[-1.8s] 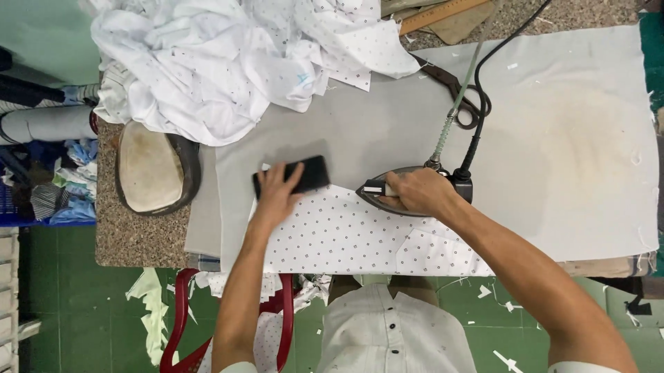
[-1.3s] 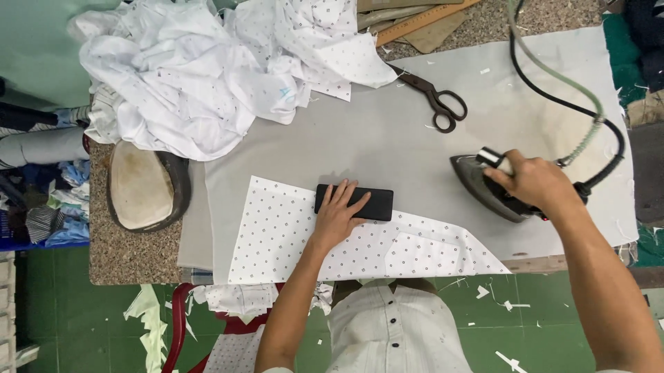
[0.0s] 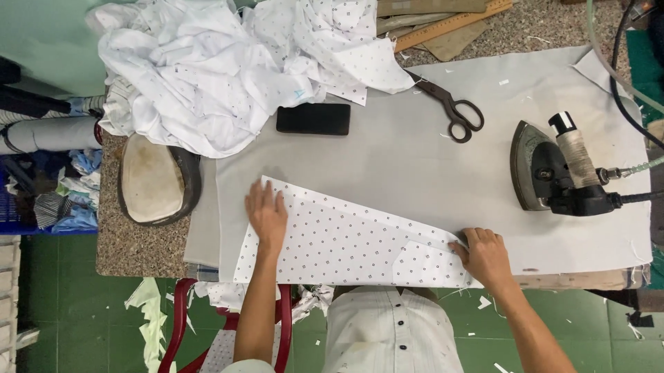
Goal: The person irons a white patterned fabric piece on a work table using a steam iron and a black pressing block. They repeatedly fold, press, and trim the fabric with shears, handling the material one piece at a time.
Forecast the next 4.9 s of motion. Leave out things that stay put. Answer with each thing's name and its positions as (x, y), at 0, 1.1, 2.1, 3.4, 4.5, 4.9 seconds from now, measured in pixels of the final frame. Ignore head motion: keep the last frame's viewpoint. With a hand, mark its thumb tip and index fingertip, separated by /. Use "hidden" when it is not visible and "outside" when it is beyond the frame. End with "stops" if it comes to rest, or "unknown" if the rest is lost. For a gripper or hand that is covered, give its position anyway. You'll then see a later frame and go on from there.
steam iron: (560, 174) (560, 174) (557, 180) (318, 179) (341, 183) (336, 181)
black pressing block: (313, 118) (313, 118) (349, 145) (255, 174) stops
white patterned fabric piece: (342, 240) (295, 222) (300, 227) stops
left hand: (280, 192)/(270, 181) (284, 211)/(263, 196) (361, 161)/(347, 145) (418, 238)/(392, 216) (449, 246)/(416, 224) (450, 246)/(416, 225)
right hand: (454, 245)/(463, 234) (390, 251)/(390, 226) (563, 165)/(588, 146) (280, 183)/(299, 170) (306, 186)/(322, 174) (301, 181)/(320, 171)

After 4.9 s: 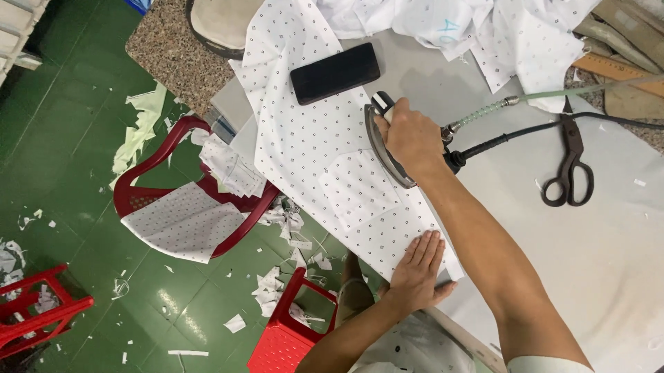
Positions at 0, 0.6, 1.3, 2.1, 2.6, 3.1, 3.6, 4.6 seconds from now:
steam iron: (405, 143) (422, 178) (450, 224) (448, 222) (456, 257) (456, 265) (451, 260) (572, 304)
black pressing block: (335, 73) (335, 73) (335, 73) (356, 108) (375, 127) (365, 116) (376, 131) (447, 263)
left hand: (456, 281)/(442, 240) (458, 288)/(445, 245) (458, 338)/(463, 314) (358, 133)/(384, 110) (365, 147)/(407, 135) (354, 130)/(391, 116) (361, 147)/(402, 134) (422, 268)/(471, 262)
right hand: (377, 116)/(401, 121) (402, 155)/(418, 162) (430, 205)/(446, 210) (426, 210)/(443, 201) (442, 239)/(457, 242) (437, 255)/(455, 256) (434, 243)/(455, 248) (624, 303)/(654, 311)

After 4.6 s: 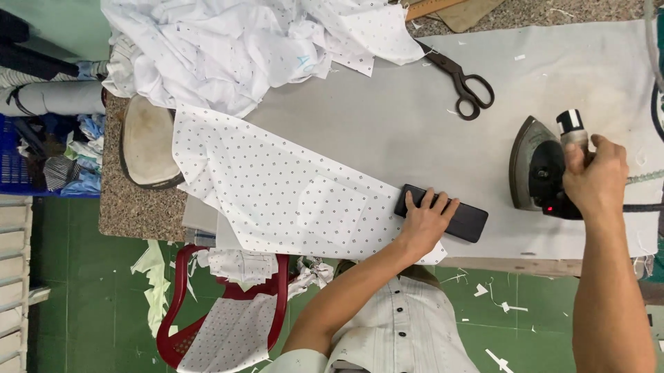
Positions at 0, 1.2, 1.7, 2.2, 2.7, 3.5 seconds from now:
black pressing block: (442, 213) (404, 132) (383, 87) stops
white patterned fabric piece: (294, 195) (294, 195) (297, 193) (270, 185) stops
dark tailor's shears: (460, 80) (461, 80) (466, 112) (439, 246) (425, 304) (385, 262)
left hand: (425, 232)/(454, 199) (395, 168)/(391, 139) (311, 174)/(288, 158) (277, 162)/(249, 140) (380, 248)/(370, 229) (368, 234)/(370, 233)
right hand: (571, 146)/(598, 135) (476, 122)/(477, 101) (470, 159)/(487, 121) (435, 284)/(433, 272) (429, 342)/(429, 331) (390, 295)/(379, 293)

